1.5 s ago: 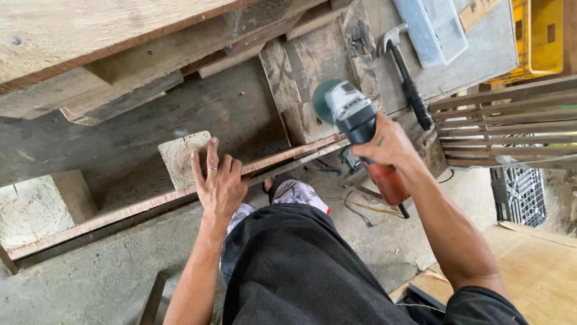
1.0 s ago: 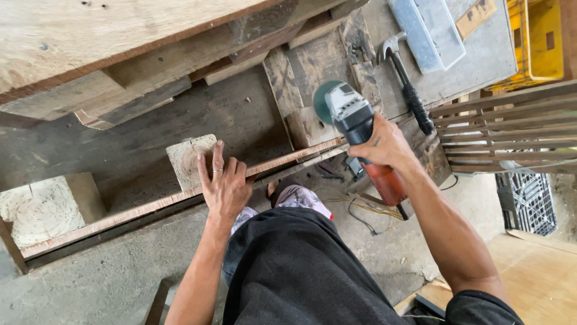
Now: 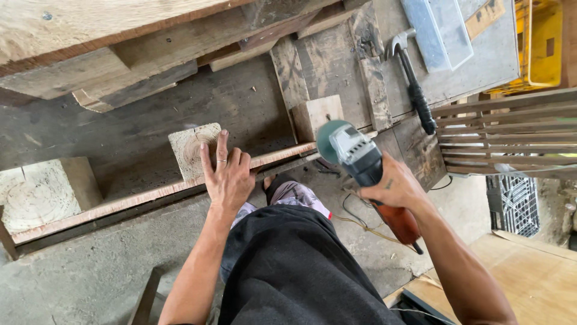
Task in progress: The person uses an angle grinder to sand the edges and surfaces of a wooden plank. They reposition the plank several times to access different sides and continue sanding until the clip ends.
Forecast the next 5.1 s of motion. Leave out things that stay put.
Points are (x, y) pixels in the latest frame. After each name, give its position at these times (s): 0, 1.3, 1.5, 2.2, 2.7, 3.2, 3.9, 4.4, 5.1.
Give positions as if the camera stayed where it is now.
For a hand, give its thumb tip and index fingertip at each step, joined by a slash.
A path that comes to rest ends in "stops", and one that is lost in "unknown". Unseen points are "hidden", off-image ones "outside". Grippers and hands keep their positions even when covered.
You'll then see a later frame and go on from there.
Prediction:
angle grinder with red body and green disc: (366, 170) (367, 173) (355, 165) (370, 168) (273, 185) (280, 170) (276, 167) (250, 176) (367, 168)
left hand: (238, 165)/(241, 164) (371, 238)/(366, 201) (384, 215)/(380, 196) (394, 222)/(392, 206) (331, 224)/(327, 198) (339, 208)/(336, 187) (336, 205)/(333, 184) (311, 210)/(308, 185) (396, 220)/(389, 205)
right hand: (361, 190)/(372, 159) (359, 192)/(371, 167) (351, 186)/(368, 157) (356, 188)/(377, 164) (280, 212)/(292, 175) (283, 199)/(292, 154) (273, 198)/(279, 153) (254, 203)/(256, 155) (358, 186)/(380, 165)

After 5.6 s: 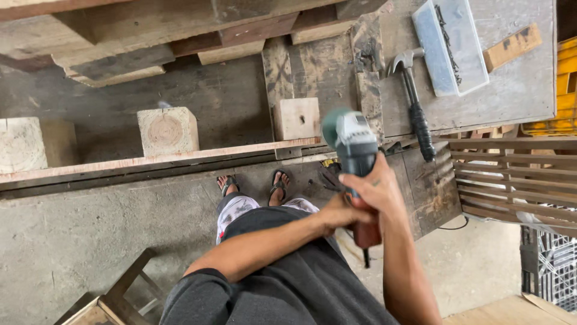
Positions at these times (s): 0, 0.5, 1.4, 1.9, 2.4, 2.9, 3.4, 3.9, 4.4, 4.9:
angle grinder with red body and green disc: (357, 164) (369, 177) (370, 220) (341, 222) (326, 219) (326, 218) (327, 222) (323, 226) (328, 226) (322, 230)
wooden plank with three attached blocks: (168, 150) (168, 150) (199, 135) (199, 140) (195, 141) (193, 139) (193, 139) (198, 140) (204, 139) (203, 140)
left hand: (373, 218)/(372, 200) (328, 203)/(324, 177) (276, 136)/(250, 139) (239, 165)/(264, 136) (227, 169)/(254, 135) (228, 167)/(252, 135) (231, 169)/(254, 135) (234, 167)/(259, 134) (241, 166)/(265, 134) (242, 164)/(264, 135)
right hand: (345, 176)/(367, 158) (358, 189)/(365, 176) (359, 226)/(367, 213) (331, 228)/(339, 217) (319, 226)/(317, 208) (319, 224)/(315, 206) (321, 230)/(314, 212) (316, 237)/(313, 216) (321, 237)/(313, 215) (313, 241)/(311, 219)

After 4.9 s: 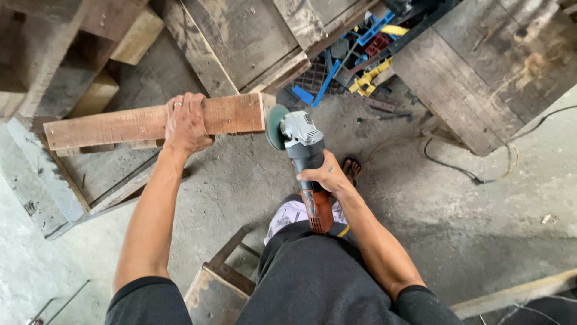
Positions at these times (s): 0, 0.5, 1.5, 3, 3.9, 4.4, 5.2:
angle grinder with red body and green disc: (307, 161) (306, 163) (312, 158) (310, 150) (312, 142) stops
right hand: (295, 175)/(295, 154) (294, 177)/(297, 158) (297, 164)/(294, 150) (299, 151)/(295, 146) (298, 144)/(298, 136) (299, 146)/(298, 136) (296, 145)/(296, 131)

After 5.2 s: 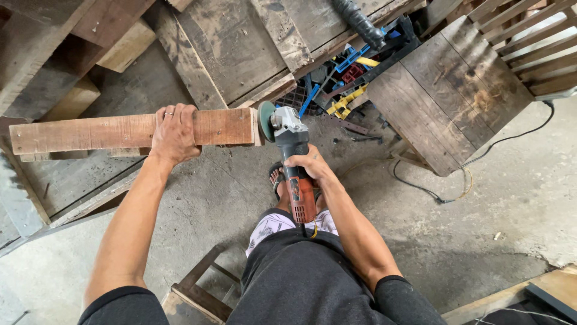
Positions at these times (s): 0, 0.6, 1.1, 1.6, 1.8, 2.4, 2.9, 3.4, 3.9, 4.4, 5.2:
angle grinder with red body and green disc: (294, 153) (291, 161) (294, 160) (335, 163) (363, 164) (380, 170) (368, 162) (356, 169) (310, 157) (295, 183) (289, 165)
wooden plank with three attached blocks: (135, 131) (136, 131) (134, 131) (132, 130) (133, 133) (94, 152) (69, 170) (128, 127) (139, 132) (139, 141) (137, 138)
left hand: (199, 145)/(196, 103) (198, 142)/(196, 103) (200, 141)/(195, 99) (206, 141)/(182, 93) (148, 149)/(102, 147) (29, 155)/(43, 166) (140, 110)/(141, 121) (208, 101)/(189, 114) (201, 146)/(192, 100) (180, 158)/(182, 118) (178, 153)/(183, 115)
right hand: (280, 159)/(280, 146) (281, 171)/(279, 157) (280, 166)/(279, 152) (325, 157)/(326, 152) (364, 151)/(357, 146) (380, 163)/(374, 156) (364, 164)/(364, 152) (346, 174)/(348, 161) (298, 161)/(301, 152) (285, 192)/(281, 177) (277, 175)/(272, 159)

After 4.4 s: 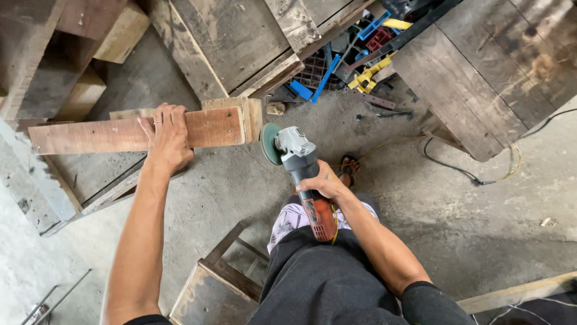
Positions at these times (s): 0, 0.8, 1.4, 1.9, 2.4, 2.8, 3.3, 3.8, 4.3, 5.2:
angle grinder with red body and green disc: (304, 173) (296, 156) (299, 162) (301, 174) (299, 164) (299, 165) (298, 171) (298, 183) (295, 175) (296, 179)
right hand: (292, 185)/(289, 166) (282, 168)/(279, 149) (288, 172)/(278, 156) (290, 182)/(277, 163) (286, 173)/(279, 161) (285, 173)/(277, 159) (287, 183)/(279, 173) (285, 188)/(274, 169) stops

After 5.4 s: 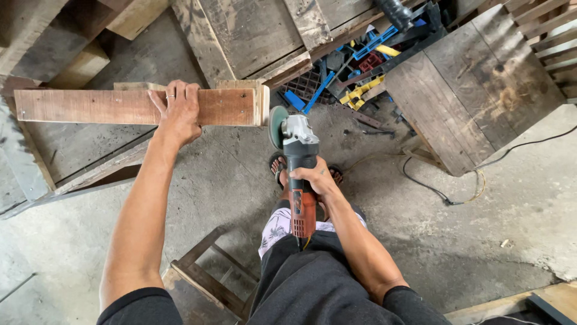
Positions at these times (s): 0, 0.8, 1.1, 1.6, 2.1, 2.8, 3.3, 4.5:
angle grinder with red body and green disc: (301, 164) (298, 161) (295, 147) (298, 153) (297, 152) (297, 145) (299, 160) (343, 160)
left hand: (194, 126)/(198, 83) (200, 131)/(200, 87) (199, 130)/(200, 87) (200, 128)/(200, 85) (204, 129)/(202, 86) (201, 127)/(202, 85) (201, 129)/(201, 86) (184, 125)/(173, 86)
right hand: (288, 170)/(286, 153) (281, 164)/(279, 151) (282, 152)/(282, 143) (282, 155)/(282, 145) (281, 151)/(280, 143) (279, 145)/(281, 134) (282, 158)/(284, 150) (333, 157)/(334, 150)

